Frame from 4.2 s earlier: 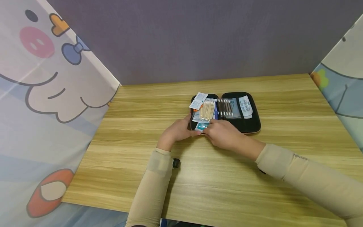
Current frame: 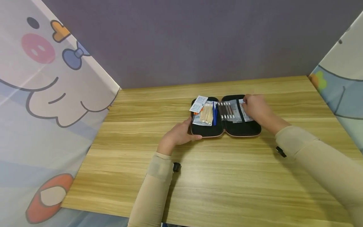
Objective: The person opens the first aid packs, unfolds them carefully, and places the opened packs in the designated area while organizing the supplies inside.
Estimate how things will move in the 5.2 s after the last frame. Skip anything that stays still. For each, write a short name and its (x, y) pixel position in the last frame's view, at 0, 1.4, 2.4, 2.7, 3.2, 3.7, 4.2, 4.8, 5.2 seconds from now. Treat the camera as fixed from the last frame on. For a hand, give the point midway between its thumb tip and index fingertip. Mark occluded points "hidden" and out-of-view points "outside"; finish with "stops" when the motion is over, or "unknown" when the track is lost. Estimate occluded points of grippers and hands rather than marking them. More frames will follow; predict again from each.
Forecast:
white alcohol pad packets with blue labels: (199, 104) (199, 104) (198, 104) (198, 104) (200, 103) (212, 87) (240, 89) (246, 105) (246, 107)
right hand: (246, 103) (240, 106) (197, 112) (197, 114) (200, 111) (218, 81) (247, 80) (253, 99) (255, 107)

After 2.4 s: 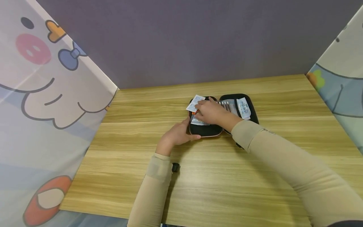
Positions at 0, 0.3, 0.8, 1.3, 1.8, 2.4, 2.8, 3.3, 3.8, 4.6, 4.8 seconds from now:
white alcohol pad packets with blue labels: (196, 103) (196, 104) (198, 103) (210, 87) (238, 88) (244, 105) (243, 106) (241, 110) (234, 110) hidden hidden
right hand: (195, 112) (195, 114) (197, 110) (215, 81) (245, 79) (251, 98) (253, 106) (247, 109) (241, 102) (222, 106) (227, 109)

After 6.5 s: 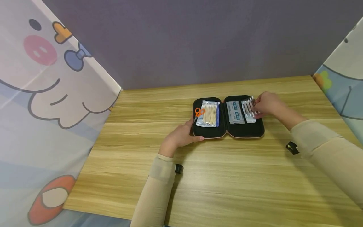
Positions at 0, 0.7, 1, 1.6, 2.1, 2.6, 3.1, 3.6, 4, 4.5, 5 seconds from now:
pack of brown iodine swabs: (250, 110) (248, 110) (248, 111) (248, 110) (247, 111) (246, 110) (243, 109) (242, 109) (241, 111) (238, 111) (235, 111)
right hand: (258, 110) (251, 111) (252, 112) (252, 109) (248, 109) (249, 105) (248, 103) (246, 105) (248, 106) (246, 108) (245, 106)

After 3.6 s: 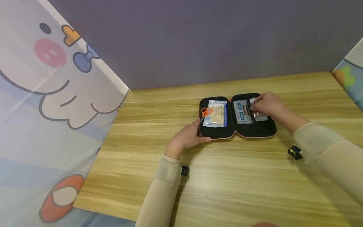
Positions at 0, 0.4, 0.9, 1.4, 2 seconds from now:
pack of brown iodine swabs: (251, 110) (251, 111) (247, 112) (244, 112) (243, 112)
right hand: (256, 105) (258, 106) (256, 108) (255, 106) (257, 96)

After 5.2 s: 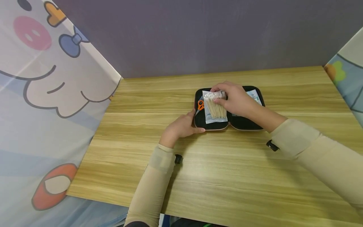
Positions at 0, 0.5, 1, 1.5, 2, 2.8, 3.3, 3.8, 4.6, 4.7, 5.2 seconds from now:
bag of wooden cotton swabs: (215, 107) (214, 100) (210, 102) (211, 107) (210, 102) (216, 107) (221, 109) (219, 114) (211, 98) (210, 101) (211, 104)
right hand: (214, 96) (213, 90) (205, 91) (203, 101) (200, 97) (208, 109) (210, 104) (208, 106) (200, 88) (198, 92) (200, 96)

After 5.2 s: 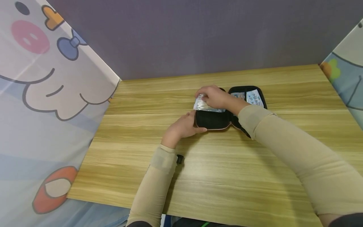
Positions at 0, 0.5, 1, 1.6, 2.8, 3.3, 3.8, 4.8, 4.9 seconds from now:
bag of wooden cotton swabs: (209, 104) (210, 105) (208, 106) (209, 105) (212, 114) (212, 115) (213, 118) (215, 120) (216, 119)
right hand: (198, 97) (198, 98) (203, 102) (201, 107) (215, 108) (207, 114) (208, 116) (213, 113) (216, 106)

